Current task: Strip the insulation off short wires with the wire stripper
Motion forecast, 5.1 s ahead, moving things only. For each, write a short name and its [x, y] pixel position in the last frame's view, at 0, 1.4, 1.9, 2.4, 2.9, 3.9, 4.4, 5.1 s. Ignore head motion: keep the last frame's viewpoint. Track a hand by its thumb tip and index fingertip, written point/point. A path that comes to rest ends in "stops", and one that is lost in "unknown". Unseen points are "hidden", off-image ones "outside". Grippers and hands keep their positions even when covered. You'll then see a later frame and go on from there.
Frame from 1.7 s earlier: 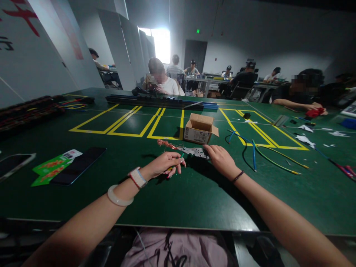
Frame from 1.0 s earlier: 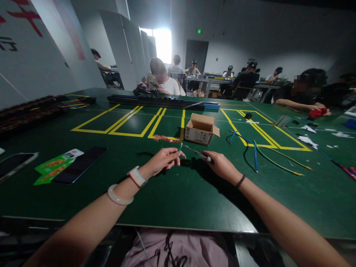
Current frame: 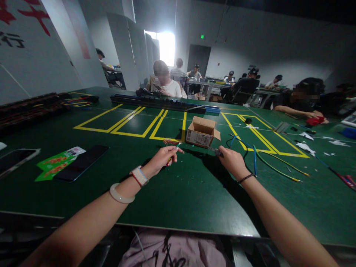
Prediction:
grey wire stripper: [215, 151] [227, 141] [213, 145] [218, 140] [204, 131] [195, 131] [196, 129] [218, 111]
left hand: [178, 149]/[183, 152] [175, 145]/[178, 150] [172, 143]/[174, 150] stops
right hand: [220, 154]/[220, 155] [226, 143]/[221, 153] [212, 152]/[213, 160] [219, 147]/[221, 144] [210, 132]/[208, 133] [200, 129]/[199, 130] [201, 127]/[202, 132] [220, 111]/[230, 111]

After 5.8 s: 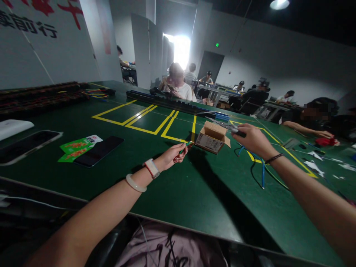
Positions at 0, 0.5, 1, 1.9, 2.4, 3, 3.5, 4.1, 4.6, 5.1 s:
grey wire stripper: [231, 128] [221, 146] [216, 150] [214, 152] [211, 153] [210, 155] [210, 160] [211, 153] [216, 151] [211, 154]
left hand: [186, 146]/[186, 152] [189, 147]/[187, 152] [186, 147]/[184, 154] [189, 148]/[184, 157] [190, 149]/[184, 157] [191, 147]/[187, 158] [191, 148]/[187, 157] [191, 149]/[188, 159] [191, 148]/[192, 154] [193, 151]/[189, 151]
right hand: [232, 135]/[233, 136] [219, 155]/[221, 157] [217, 161]/[212, 160] [219, 161]/[217, 156] [215, 164]/[214, 157] [215, 164]/[213, 158] [210, 166]/[209, 168] [216, 163]/[214, 158] [219, 160]/[218, 156] [216, 163]/[215, 158]

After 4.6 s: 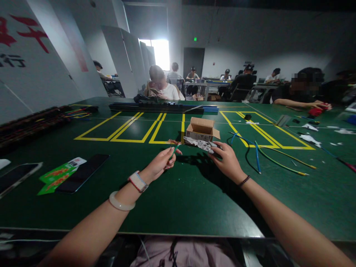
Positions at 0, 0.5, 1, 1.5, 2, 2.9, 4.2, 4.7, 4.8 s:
grey wire stripper: [205, 146] [201, 150] [201, 150] [199, 151] [199, 151] [199, 154] [196, 165] [195, 163] [194, 163]
green-yellow wire with frayed copper end: [177, 145] [176, 151] [169, 145] [175, 157] [181, 153] [179, 152] [177, 143] stops
left hand: [176, 149]/[180, 155] [179, 152]/[176, 152] [179, 151]/[177, 155] [179, 157]/[179, 152] [181, 155]/[180, 156] [183, 156]/[182, 160] [177, 152]/[175, 158] [176, 150]/[177, 155] [173, 148]/[175, 154]
right hand: [210, 155]/[209, 151] [207, 158]/[206, 153] [208, 157]/[205, 151] [206, 159]/[203, 151] [207, 158]/[205, 151] [203, 162]/[206, 148] [203, 160]/[196, 180] [201, 170]/[196, 170] [202, 170]/[197, 172]

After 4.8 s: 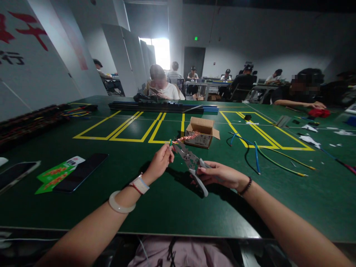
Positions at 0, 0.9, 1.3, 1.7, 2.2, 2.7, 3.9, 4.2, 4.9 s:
grey wire stripper: [193, 163] [229, 145] [211, 140] [204, 150] [202, 148] stops
right hand: [201, 171]/[196, 172] [237, 154]/[233, 161] [214, 152]/[214, 151] [206, 161]/[212, 159] [208, 160]/[207, 154] stops

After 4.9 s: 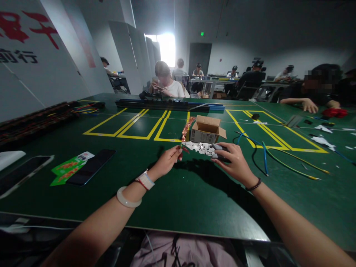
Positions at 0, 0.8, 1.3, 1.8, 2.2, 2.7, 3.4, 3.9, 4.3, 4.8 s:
grey wire stripper: [207, 149] [209, 149] [209, 148] [221, 136] [217, 142] [212, 150] [209, 154] [210, 156] [210, 156] [207, 160]
green-yellow wire with frayed copper end: [183, 140] [186, 141] [187, 142] [185, 142] [186, 147] [191, 152] [190, 162] [190, 163] [188, 155] [190, 152]
left hand: [183, 149]/[185, 155] [183, 153]/[185, 156] [182, 153]/[186, 151] [179, 146]/[183, 151] [182, 150]/[183, 154] [182, 152]/[183, 155] [184, 160]/[181, 163] [183, 161]/[180, 165] [181, 155]/[178, 160] [181, 154]/[184, 155]
right hand: [214, 160]/[213, 154] [217, 158]/[215, 153] [216, 157]/[214, 152] [224, 147]/[219, 150] [221, 153]/[220, 153] [223, 157]/[219, 150] [221, 160]/[217, 154] [221, 159]/[220, 157] [215, 158]/[213, 154] [213, 165]/[215, 161]

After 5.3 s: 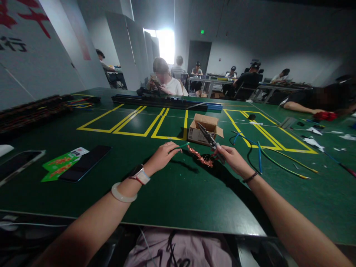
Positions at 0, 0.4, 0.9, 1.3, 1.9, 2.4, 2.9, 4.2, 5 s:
grey wire stripper: [211, 142] [210, 145] [208, 150] stops
green-yellow wire with frayed copper end: [189, 148] [188, 150] [189, 154] [189, 155] [190, 156] [190, 155] [190, 156] [190, 159] [191, 161]
left hand: [179, 150]/[182, 151] [177, 148]/[182, 148] [177, 150]/[182, 149] [179, 152]/[182, 154] [182, 153]/[183, 155] [181, 151]/[180, 156] [181, 152]/[181, 157] [182, 154]/[181, 159] [183, 156]/[182, 160]
right hand: [217, 148]/[215, 156] [216, 155]/[213, 151] [220, 159]/[212, 152] [221, 158]/[216, 156] [214, 161]/[219, 154] [217, 158]/[216, 156] [218, 158]/[216, 154] [221, 157]/[216, 153] [220, 156]/[216, 153]

